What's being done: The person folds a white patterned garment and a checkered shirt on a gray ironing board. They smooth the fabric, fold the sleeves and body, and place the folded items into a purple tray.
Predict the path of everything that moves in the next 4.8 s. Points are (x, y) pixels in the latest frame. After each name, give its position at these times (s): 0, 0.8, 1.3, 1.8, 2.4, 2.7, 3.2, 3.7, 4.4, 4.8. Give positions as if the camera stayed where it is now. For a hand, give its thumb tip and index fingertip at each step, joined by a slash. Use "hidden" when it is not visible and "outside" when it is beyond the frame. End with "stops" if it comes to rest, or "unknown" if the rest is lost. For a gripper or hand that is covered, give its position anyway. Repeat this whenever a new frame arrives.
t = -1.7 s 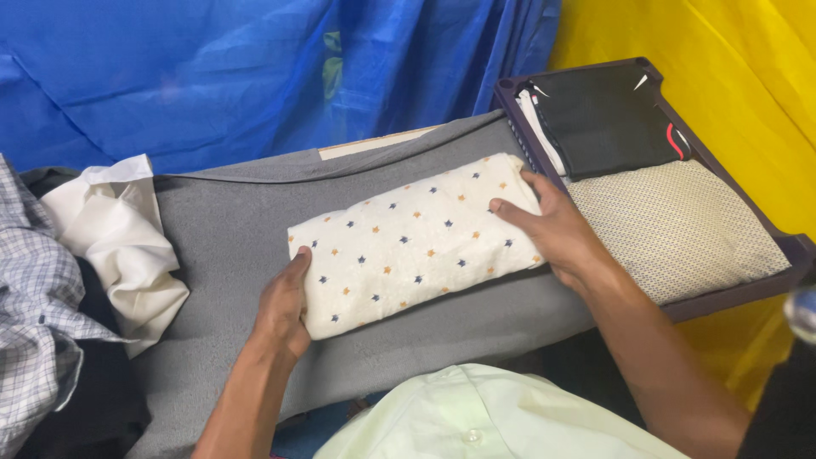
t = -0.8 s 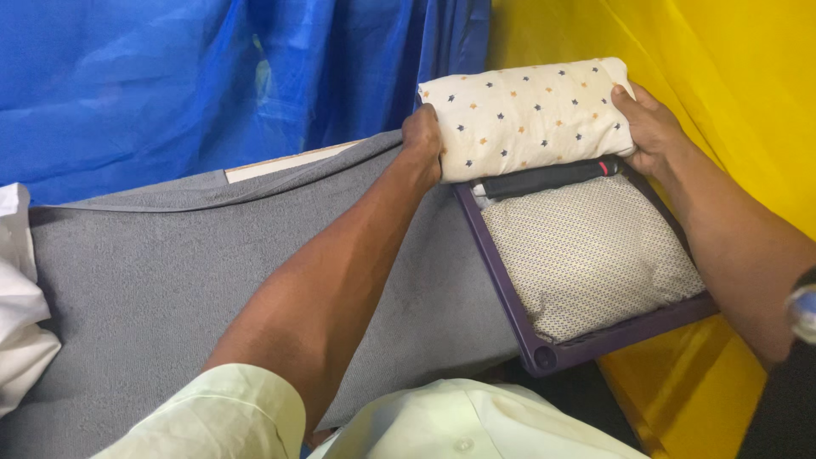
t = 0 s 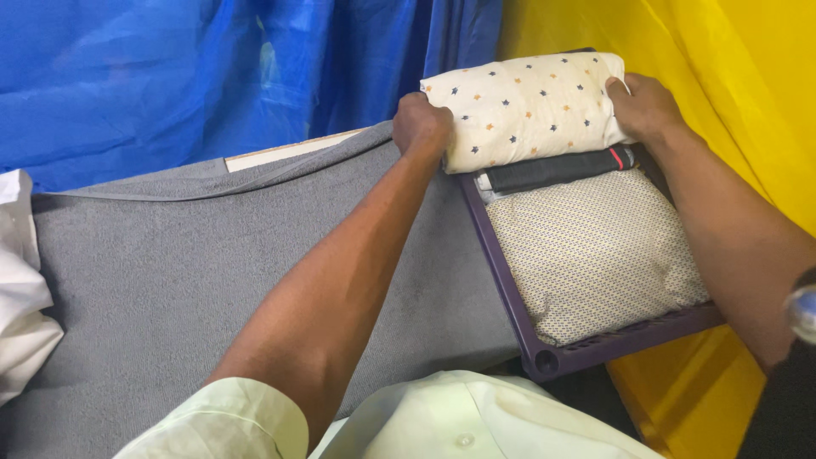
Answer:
left hand: (438, 114)/(432, 106) (446, 93)/(407, 55) (520, 124)/(505, 72) (517, 125)/(503, 74) (499, 157)/(491, 102) (482, 190)/(468, 140) (366, 275)/(355, 237) (90, 349)/(104, 325) outside/(9, 402) outside
right hand: (613, 84)/(615, 89) (605, 74)/(639, 55) (536, 88)/(553, 49) (533, 88)/(547, 49) (541, 91)/(559, 54) (558, 98)/(580, 61) (416, 253)/(427, 194) (202, 351)/(209, 338) outside outside

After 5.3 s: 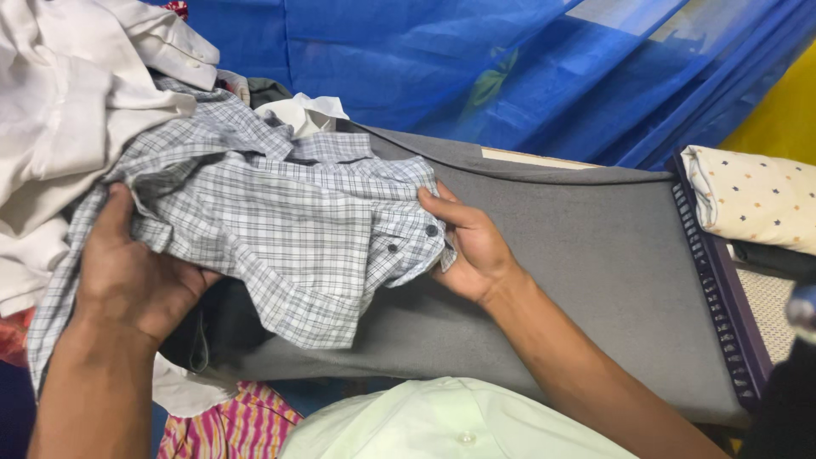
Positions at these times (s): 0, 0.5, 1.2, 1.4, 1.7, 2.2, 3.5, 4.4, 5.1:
checkered shirt: (274, 223) (337, 209) (439, 257) (446, 258) (447, 255) (447, 255) (440, 266) (462, 265) (476, 245)
left hand: (120, 182)/(192, 166) (92, 173)/(136, 156) (447, 185)/(410, 155) (450, 182)/(428, 178) (454, 185)/(432, 151) (453, 159)/(438, 136) (398, 216)/(347, 179) (404, 231)/(394, 228) (329, 157)/(353, 157)
right hand: (423, 191)/(393, 173) (580, 195)/(552, 185) (515, 257)/(502, 275) (524, 215)/(536, 213) (505, 185)/(521, 174) (495, 153)/(510, 148) (468, 237)/(508, 211) (545, 212)/(497, 230) (704, 212)/(664, 182)

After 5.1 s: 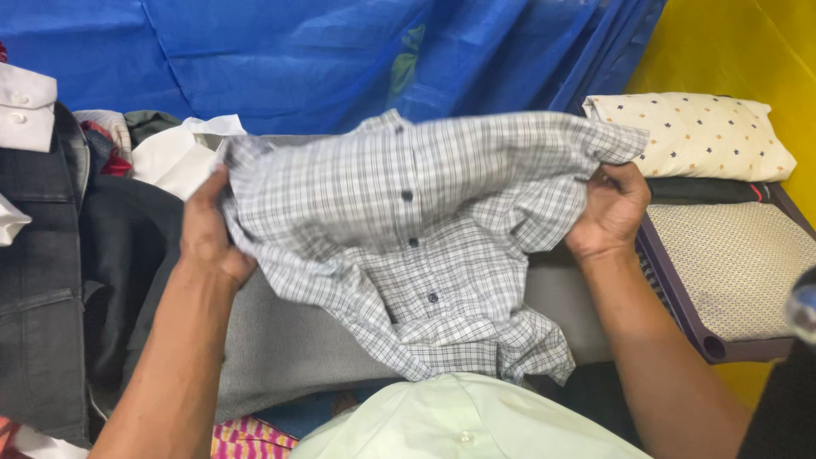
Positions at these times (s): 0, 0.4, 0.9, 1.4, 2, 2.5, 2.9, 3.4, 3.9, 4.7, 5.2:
checkered shirt: (414, 229) (414, 251) (432, 232) (432, 240) (437, 246) (433, 255) (419, 263) (430, 272) (430, 270) (425, 271) (435, 271)
left hand: (229, 173)/(261, 167) (314, 186)/(324, 187) (345, 127)/(361, 123) (348, 192)/(306, 173) (280, 189)/(295, 198) (328, 269)/(320, 243) (276, 302)/(238, 308) (333, 317)/(288, 299) (160, 351)/(170, 357) (372, 336)/(354, 300) (422, 341)/(395, 297)
right hand: (614, 153)/(575, 130) (486, 177)/(476, 182) (477, 121)/(474, 105) (503, 156)/(503, 178) (559, 203)/(539, 219) (518, 290)/(502, 273) (546, 293)/(547, 302) (560, 327)/(531, 298) (594, 305)/(559, 301) (606, 308)/(627, 310) (669, 293)/(649, 300)

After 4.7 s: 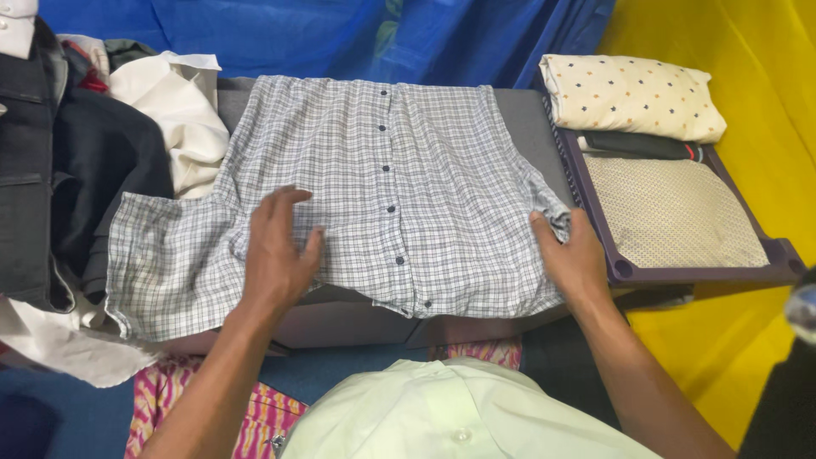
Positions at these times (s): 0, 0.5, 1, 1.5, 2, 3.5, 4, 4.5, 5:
checkered shirt: (383, 201) (389, 199) (387, 196) (376, 198) (383, 191) (394, 190) (392, 182) (391, 176) (396, 181)
left hand: (321, 231)/(304, 196) (371, 249)/(349, 211) (390, 223)/(376, 199) (445, 211)/(429, 189) (243, 242)/(199, 208) (258, 236)/(240, 228) (271, 258)/(267, 273) (283, 267)/(267, 271) (301, 283)/(271, 268)
right hand: (535, 217)/(555, 223) (586, 199)/(573, 211) (557, 154)/(565, 148) (478, 238)/(477, 239) (409, 224)/(403, 221) (350, 196)/(346, 196) (259, 174)/(263, 169) (256, 156)/(252, 155) (253, 140)/(253, 142)

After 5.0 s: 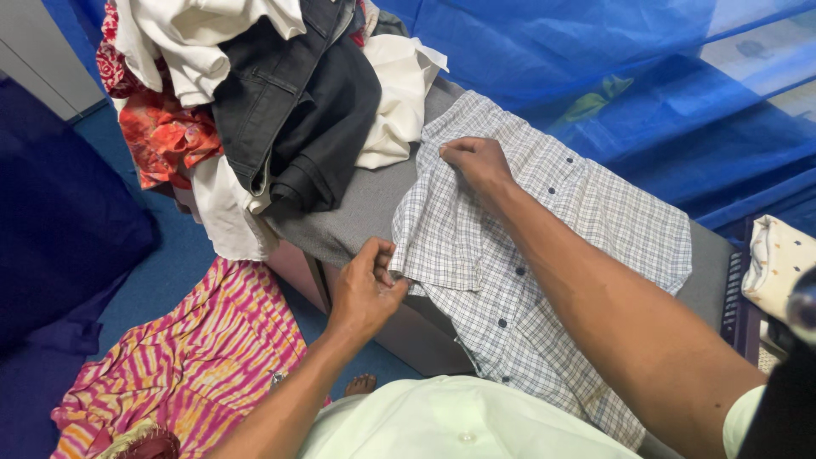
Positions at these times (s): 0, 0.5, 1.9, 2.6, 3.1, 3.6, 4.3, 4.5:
checkered shirt: (535, 255) (532, 253) (519, 257) (522, 256) (522, 258) (527, 248) stops
left hand: (405, 282)/(393, 255) (387, 276)/(386, 262) (367, 272)/(352, 253) (375, 280)/(349, 251) (352, 274)/(342, 261) (370, 283)/(361, 270) (368, 271)/(361, 263) (376, 267)/(368, 260)
right hand: (443, 154)/(441, 154) (441, 145)/(442, 150) (432, 169)/(435, 171) (426, 168)/(428, 169) (413, 154)/(411, 155) (403, 143)/(414, 156) (457, 182)/(480, 174) (473, 183)/(484, 179)

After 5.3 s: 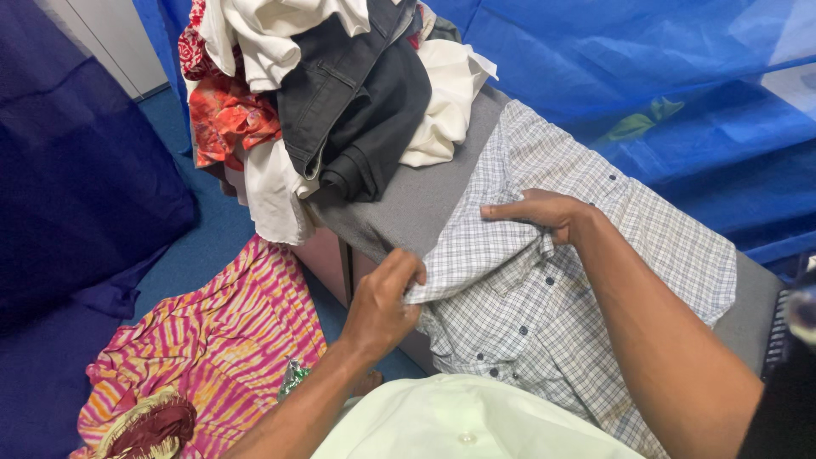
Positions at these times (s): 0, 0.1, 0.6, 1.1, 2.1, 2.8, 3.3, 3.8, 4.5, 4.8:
checkered shirt: (557, 268) (558, 269) (563, 270) (563, 274) (564, 271) (560, 282) (548, 287) (538, 289) (551, 282) (555, 277)
left hand: (412, 300)/(418, 274) (431, 316)/(441, 283) (439, 320)/(433, 286) (444, 327)/(443, 298) (445, 284)/(426, 275) (458, 183)/(458, 169) (460, 168)/(445, 155) (442, 159)/(435, 148) (582, 251)/(584, 252) (684, 371)/(670, 339)
right hand: (486, 214)/(519, 212) (495, 216)/(525, 205) (510, 229)/(527, 209) (514, 203)/(530, 192) (462, 161)/(460, 154) (580, 284)/(591, 271) (580, 303)/(594, 284) (579, 306)/(593, 286) (644, 360)/(649, 355) (638, 408)/(666, 415)

